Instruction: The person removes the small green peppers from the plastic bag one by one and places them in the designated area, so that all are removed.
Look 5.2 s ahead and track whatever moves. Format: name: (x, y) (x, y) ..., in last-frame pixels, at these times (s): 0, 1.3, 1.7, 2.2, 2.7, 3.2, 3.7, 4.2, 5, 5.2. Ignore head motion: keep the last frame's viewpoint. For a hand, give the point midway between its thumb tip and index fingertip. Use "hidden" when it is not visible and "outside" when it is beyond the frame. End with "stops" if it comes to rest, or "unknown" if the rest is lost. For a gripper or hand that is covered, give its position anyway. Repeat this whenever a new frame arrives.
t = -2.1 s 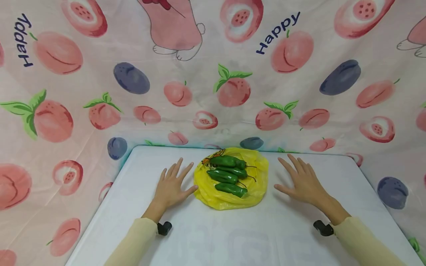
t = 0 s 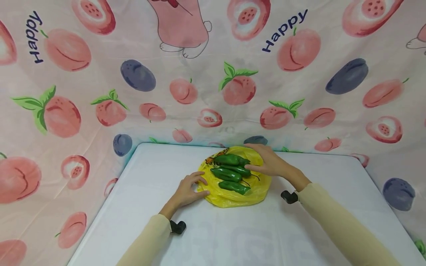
small green pepper: (227, 160) (226, 159) (225, 159) (226, 160) (227, 160) (231, 157) (242, 156) (257, 155) (279, 156) (282, 157)
right hand: (246, 156) (224, 158) (224, 160) (225, 162) (227, 162) (232, 160) (244, 159) (258, 158) (280, 158) (282, 158)

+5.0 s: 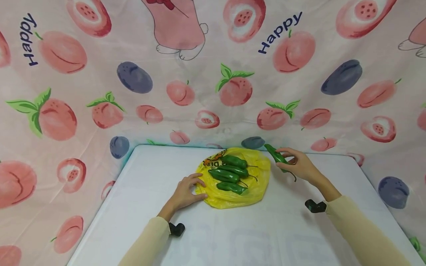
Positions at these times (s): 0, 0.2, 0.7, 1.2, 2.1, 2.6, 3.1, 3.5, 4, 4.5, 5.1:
small green pepper: (276, 156) (279, 157) (283, 161) (287, 165) stops
right hand: (277, 158) (279, 159) (284, 163) stops

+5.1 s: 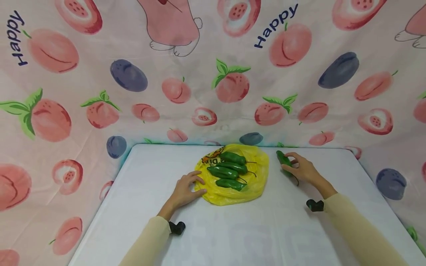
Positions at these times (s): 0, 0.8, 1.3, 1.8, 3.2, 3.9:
right hand: (284, 160) (286, 157) (284, 149) (275, 146) (244, 145) (232, 150)

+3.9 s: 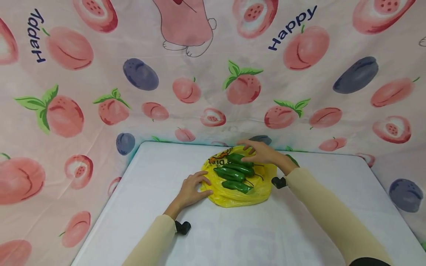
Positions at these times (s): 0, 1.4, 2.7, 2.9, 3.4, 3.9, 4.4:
plump green pepper: (240, 160) (239, 159) (244, 158) (245, 156) (244, 151) (248, 149) (259, 149)
right hand: (240, 152) (238, 160) (244, 159) (245, 157) (245, 151) (248, 149) (260, 149)

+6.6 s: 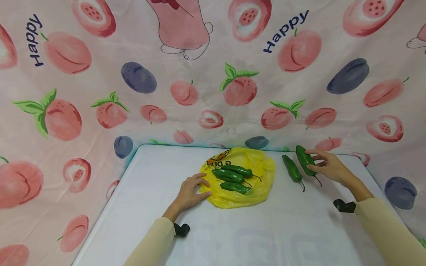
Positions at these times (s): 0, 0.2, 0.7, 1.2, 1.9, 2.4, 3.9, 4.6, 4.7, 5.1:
right hand: (306, 159) (307, 160) (304, 163) (303, 165) (302, 165) (303, 165) (307, 160) (310, 149) stops

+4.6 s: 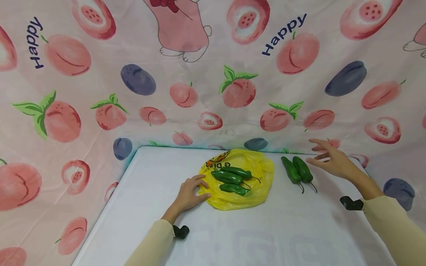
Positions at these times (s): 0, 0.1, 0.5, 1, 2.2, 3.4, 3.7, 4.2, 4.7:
right hand: (309, 150) (309, 149) (309, 147) (304, 147) (276, 147) (247, 154) (242, 156) (235, 161) (232, 167)

